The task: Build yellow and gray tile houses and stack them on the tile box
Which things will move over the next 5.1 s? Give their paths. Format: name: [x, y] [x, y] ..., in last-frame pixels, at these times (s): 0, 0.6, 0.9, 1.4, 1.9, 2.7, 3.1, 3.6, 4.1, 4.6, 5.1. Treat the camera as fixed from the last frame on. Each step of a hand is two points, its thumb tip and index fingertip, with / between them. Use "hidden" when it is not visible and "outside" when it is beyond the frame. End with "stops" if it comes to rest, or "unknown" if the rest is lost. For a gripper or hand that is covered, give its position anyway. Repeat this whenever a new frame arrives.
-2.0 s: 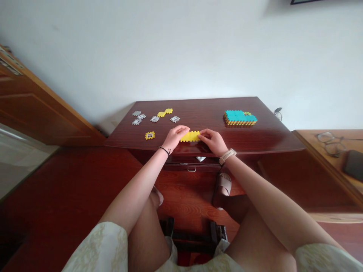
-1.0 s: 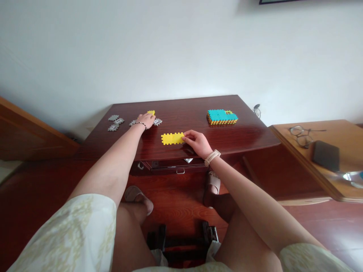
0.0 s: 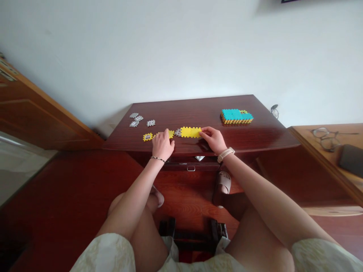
left hand: [174, 141]/[170, 130] [171, 141]/[171, 129] [174, 142]/[175, 131] [176, 137]/[174, 135] [175, 132]/[170, 133] [176, 133]/[170, 133] [177, 133]/[170, 134] [177, 134]/[171, 134] [178, 135]/[171, 135] [181, 138]/[173, 135] [182, 137]/[176, 134]

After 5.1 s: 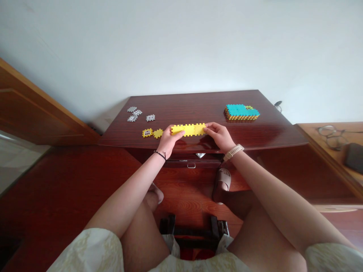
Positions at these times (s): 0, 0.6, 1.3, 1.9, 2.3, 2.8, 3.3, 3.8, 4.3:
yellow two-tile strip: [195, 130] [195, 130] [205, 137] [203, 139] [198, 141] [202, 139] stops
plain yellow square tile: [178, 130] [178, 130] [190, 141] [187, 142] [187, 142] [188, 138] [188, 140] stops
gray lattice tile: [181, 128] [181, 128] [181, 128] [181, 128] [181, 128] [181, 128] [181, 128] [168, 120] [167, 120]
left hand: [185, 133]/[178, 129] [186, 133]/[180, 128] [161, 133]/[159, 126] [161, 137]/[160, 130] [186, 144]/[190, 139] [197, 152]/[199, 145] [194, 143]/[192, 138] [171, 130]/[171, 124] [162, 136]/[159, 132]
right hand: [203, 129]/[204, 128] [203, 129]/[204, 129] [213, 133]/[212, 130] [212, 137]/[210, 133] [203, 145]/[197, 139] [201, 151]/[195, 144] [200, 152]/[197, 139] [198, 154]/[196, 139] [197, 155]/[196, 139]

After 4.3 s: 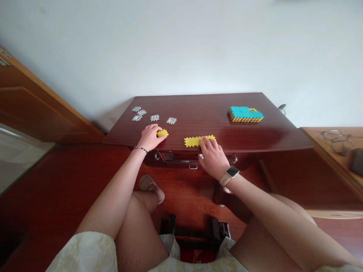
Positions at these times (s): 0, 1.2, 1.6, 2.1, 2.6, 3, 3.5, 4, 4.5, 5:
plain yellow square tile: [163, 134] [183, 131] [186, 132] [187, 132] [188, 134] stops
left hand: [165, 137]/[163, 132] [182, 135]/[187, 127] [184, 134]/[188, 129] [185, 134]/[188, 129] [186, 136]/[189, 131] [186, 136]/[189, 131] [187, 138]/[189, 129] [192, 149]/[190, 132] stops

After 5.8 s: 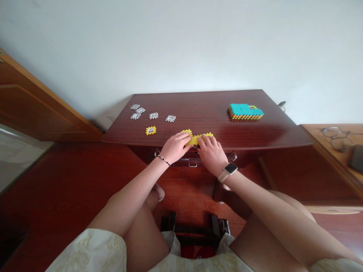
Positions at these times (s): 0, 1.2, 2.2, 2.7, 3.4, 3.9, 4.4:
yellow tile with white window: [151, 130] [153, 131] [185, 127] [196, 129] stops
left hand: [191, 145]/[194, 139] [154, 135]/[152, 125] [185, 133]/[183, 121] [197, 134]/[194, 124] [193, 132]/[193, 126] stops
right hand: [200, 147]/[198, 140] [200, 148]/[197, 139] [199, 140]/[196, 132] [197, 132]/[196, 130] [198, 131]/[196, 129] [198, 131]/[196, 129] [198, 131]/[199, 128]

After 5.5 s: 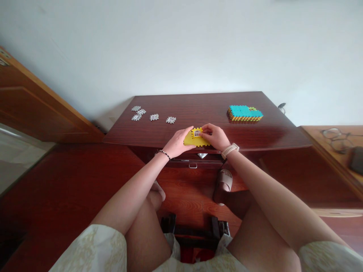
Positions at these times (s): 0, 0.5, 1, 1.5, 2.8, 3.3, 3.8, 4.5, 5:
left hand: [194, 147]/[195, 128] [194, 146]/[195, 129] [196, 146]/[194, 129] [196, 147]/[194, 131] [197, 147]/[195, 133] [198, 146]/[197, 135] [198, 143]/[198, 142] [194, 142]/[199, 137] [193, 142]/[191, 129]
right hand: [200, 134]/[201, 132] [201, 134]/[201, 132] [201, 136]/[200, 132] [198, 145]/[199, 133] [198, 146]/[199, 135] [198, 145]/[199, 135] [198, 143]/[200, 134] stops

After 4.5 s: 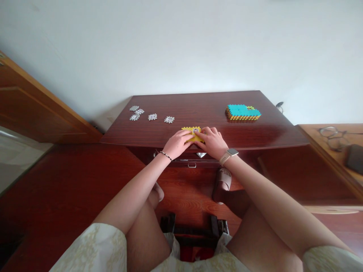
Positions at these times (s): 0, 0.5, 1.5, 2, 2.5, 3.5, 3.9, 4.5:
yellow two-tile strip: [199, 139] [201, 138] [201, 136] [201, 136] [198, 129] [199, 129] stops
plain yellow square tile: [191, 140] [188, 138] [188, 137] [186, 138] [183, 133] [184, 133] stops
plain yellow square tile: [187, 130] [187, 131] [186, 129] [185, 128] [180, 122] stops
yellow tile with white window: [196, 131] [196, 131] [195, 129] [194, 127] [190, 120] [189, 119] [192, 118] [193, 119]
left hand: [192, 141]/[197, 136] [191, 141]/[189, 128] [189, 134]/[182, 121] [185, 130]/[181, 120] [184, 128]/[180, 118] [190, 129]/[182, 122] [193, 128]/[185, 121] [194, 129]/[186, 122]
right hand: [195, 141]/[194, 134] [195, 141]/[198, 129] [196, 140]/[197, 126] [196, 140]/[197, 124] [201, 132]/[208, 117] [200, 131]/[203, 128] stops

